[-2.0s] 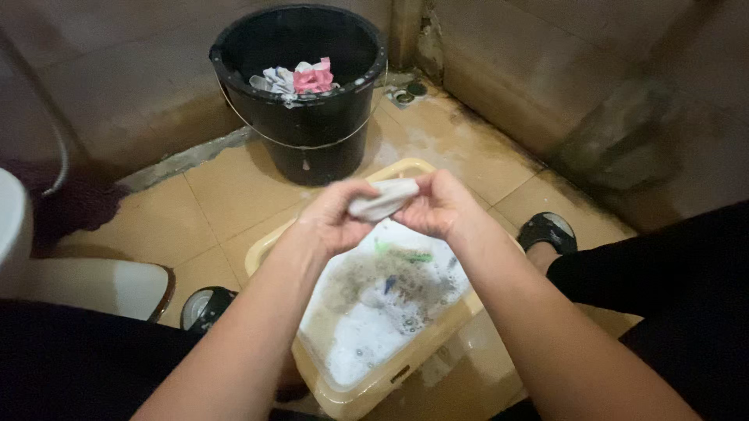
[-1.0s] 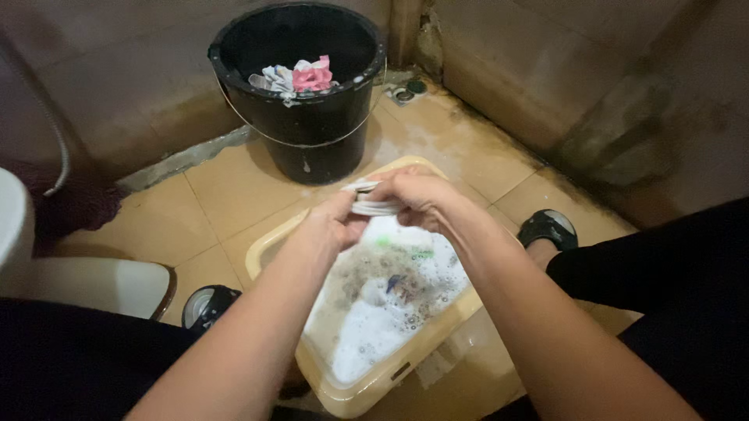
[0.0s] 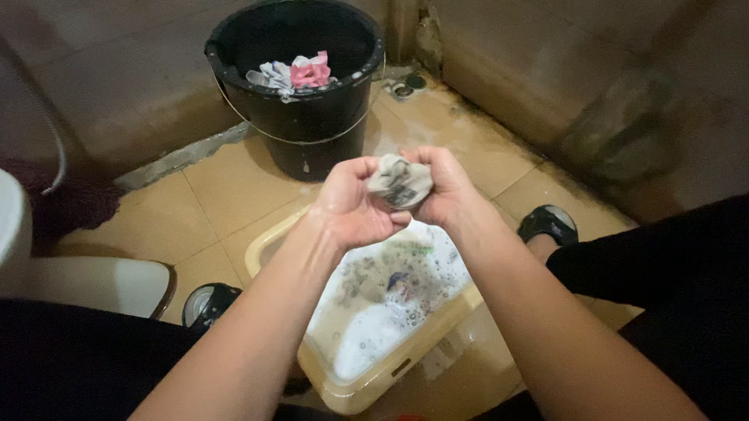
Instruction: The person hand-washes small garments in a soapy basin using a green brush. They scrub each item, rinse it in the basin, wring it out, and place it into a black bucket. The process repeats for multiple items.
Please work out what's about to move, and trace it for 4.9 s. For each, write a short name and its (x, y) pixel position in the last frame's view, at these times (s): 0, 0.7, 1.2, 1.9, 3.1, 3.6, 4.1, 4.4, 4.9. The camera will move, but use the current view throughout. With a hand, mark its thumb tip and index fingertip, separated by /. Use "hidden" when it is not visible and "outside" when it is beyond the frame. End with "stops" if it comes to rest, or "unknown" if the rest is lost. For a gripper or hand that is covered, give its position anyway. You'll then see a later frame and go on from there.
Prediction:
white sock: (399, 182) (356, 177) (333, 159) (330, 152) (320, 187) (330, 195) (323, 212) (325, 216) (316, 213)
green scrub brush: (412, 248) (412, 248) (412, 248) (412, 248) (412, 248) (412, 248) (412, 248) (375, 186) (332, 125)
left hand: (382, 165)/(399, 166) (366, 184)/(373, 177) (330, 154)/(345, 152) (330, 139)/(350, 152) (315, 166)/(338, 164) (308, 168)/(335, 167) (323, 191)/(351, 189) (319, 196)/(339, 192) (309, 173)/(344, 172)
right hand: (403, 152)/(388, 154) (361, 187)/(370, 182) (349, 178)/(360, 177) (332, 171)/(336, 174) (377, 207)/(368, 212) (378, 218)/(373, 226) (400, 256)/(404, 238) (389, 231)/(390, 223) (316, 176)/(322, 150)

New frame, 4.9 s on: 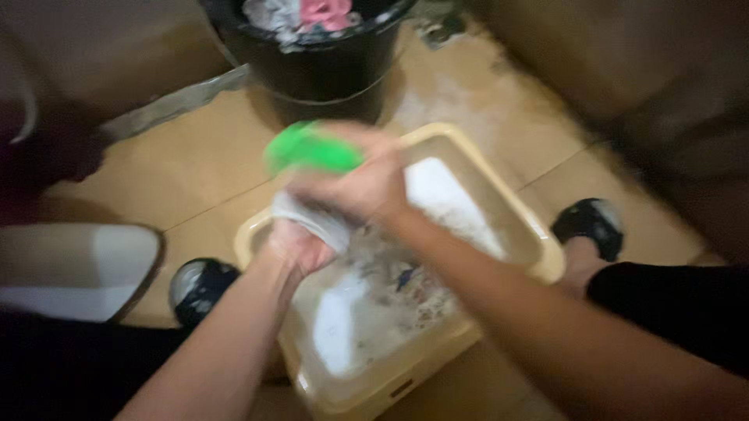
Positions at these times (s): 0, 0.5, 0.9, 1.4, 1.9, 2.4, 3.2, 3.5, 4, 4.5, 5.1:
white sock: (311, 218) (299, 220) (295, 229) (288, 241) (281, 254) (274, 229) (245, 230) (284, 233) hidden hidden (258, 201)
green scrub brush: (312, 151) (308, 197) (283, 236) (267, 260) (296, 268) (395, 241) (299, 237) (325, 136) (213, 179) (251, 219) (390, 240)
left hand: (305, 164)/(351, 164) (302, 153)/(335, 151) (327, 153)/(363, 159) (306, 169)/(329, 170) (270, 177)/(316, 190) (285, 157)/(324, 161) (262, 167)/(297, 168) (283, 171)/(310, 167) (291, 165)/(319, 171) (282, 163)/(313, 169) (265, 168)/(301, 164)
right hand: (309, 178)/(321, 138) (311, 204)/(328, 126) (304, 233)/(317, 138) (290, 248)/(302, 138) (279, 243)/(292, 136) (324, 216)/(339, 127) (276, 219)/(298, 131) (291, 177)/(308, 106) (259, 218)/(283, 106) (257, 245)/(275, 117) (321, 211)/(338, 133)

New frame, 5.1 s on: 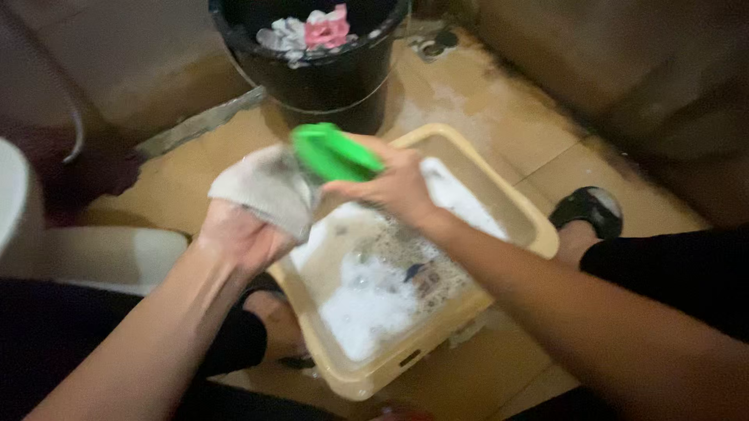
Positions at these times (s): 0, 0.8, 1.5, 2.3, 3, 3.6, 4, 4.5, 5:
white sock: (270, 189) (291, 184) (293, 193) (295, 202) (253, 200) (277, 193) (273, 202) (269, 194) (265, 146)
green scrub brush: (335, 156) (378, 123) (251, 131) (297, 80) (298, 157) (358, 129) (334, 145) (347, 128) (323, 141)
left hand: (275, 163)/(303, 159) (287, 162)/(327, 161) (299, 147)/(327, 151) (286, 155)/(317, 146) (256, 148)/(285, 145) (277, 155)/(300, 163) (280, 166)/(308, 170) (269, 173)/(291, 167) (278, 133)/(301, 122)
right hand: (320, 194)/(330, 133) (352, 146)/(366, 102) (284, 188)/(297, 113) (301, 151)/(322, 89) (290, 199)/(297, 115) (335, 162)/(350, 97) (324, 189)/(330, 115) (345, 175)/(358, 126) (269, 182)/(273, 189)

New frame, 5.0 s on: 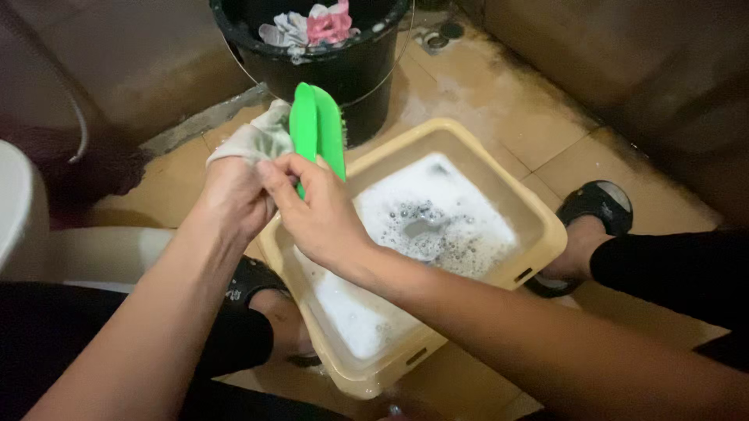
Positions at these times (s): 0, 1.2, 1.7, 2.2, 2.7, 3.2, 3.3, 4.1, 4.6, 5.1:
white sock: (258, 138) (304, 225) (259, 217) (286, 145) (223, 211) (221, 204) (237, 192) (213, 204) (200, 196) (206, 208)
green scrub brush: (317, 132) (274, 113) (268, 143) (229, 198) (270, 170) (291, 172) (334, 145) (287, 174) (306, 176) (325, 137)
left hand: (271, 124)/(295, 113) (368, 186)/(374, 175) (359, 192)/(357, 184) (328, 179)/(316, 177) (310, 175)/(316, 170) (285, 195)/(300, 174) (292, 196)/(297, 208) (287, 204)/(283, 172) (263, 176)/(270, 169) (280, 177)/(284, 182)
right hand: (261, 175)/(265, 182) (307, 170)/(328, 141) (294, 186)/(313, 157) (255, 213)/(281, 191) (283, 220)/(283, 165) (278, 217)/(282, 166) (312, 175)/(322, 148) (266, 212)/(277, 165) (291, 216)/(306, 177) (298, 171)/(311, 138)

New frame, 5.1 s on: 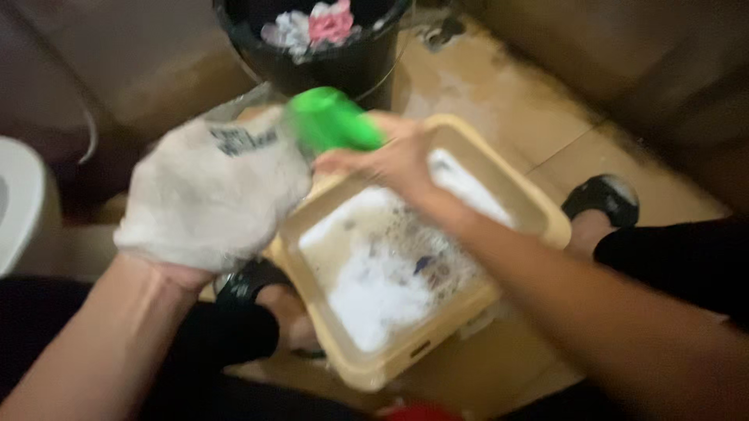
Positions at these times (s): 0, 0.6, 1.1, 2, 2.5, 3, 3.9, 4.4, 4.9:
white sock: (215, 191) (271, 195) (326, 195) (304, 224) (277, 216) (245, 207) (262, 205) (252, 166) (266, 189)
green scrub brush: (334, 122) (427, 174) (439, 190) (309, 178) (248, 181) (294, 166) (290, 124) (345, 122) (318, 153)
left hand: (288, 160)/(293, 167) (299, 155)/(323, 151) (342, 187)/(350, 185) (346, 165)/(365, 172) (353, 169)/(358, 171) (332, 190)/(330, 178) (356, 180)/(360, 165) (329, 146)/(305, 156) (318, 163)/(327, 162)
right hand: (306, 155)/(320, 123) (424, 170)/(433, 181) (441, 218)/(447, 229) (320, 199)/(328, 166) (283, 215)/(300, 176) (308, 207)/(318, 173) (302, 172)/(319, 144) (326, 148)/(340, 136) (309, 188)/(313, 139)

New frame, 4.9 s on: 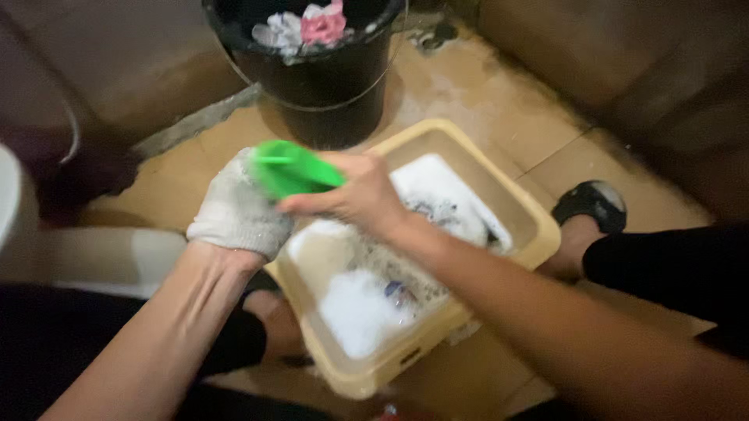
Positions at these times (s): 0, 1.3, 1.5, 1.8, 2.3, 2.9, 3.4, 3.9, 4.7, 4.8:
white sock: (241, 208) (192, 214) (217, 182) (193, 197) (210, 228) (238, 216) (261, 220) (248, 215) (217, 198) (249, 188)
green scrub brush: (295, 172) (241, 179) (344, 132) (259, 153) (237, 159) (325, 125) (329, 135) (308, 102) (269, 133) (340, 127)
left hand: (296, 181)/(305, 179) (244, 145)/(243, 155) (222, 124)/(205, 152) (271, 171)/(275, 160) (283, 180)/(295, 169) (250, 180)/(291, 153) (304, 212)/(314, 172) (274, 160)/(310, 137) (299, 172)/(292, 153) (305, 173)/(293, 182)
right hand: (285, 209)/(289, 157) (242, 228)/(253, 169) (322, 158)/(331, 143) (260, 211)/(277, 169) (227, 185)/(250, 153) (301, 144)/(317, 143) (284, 157)/(295, 142) (275, 126)/(292, 115) (250, 172)/(256, 142) (306, 141)/(318, 134)

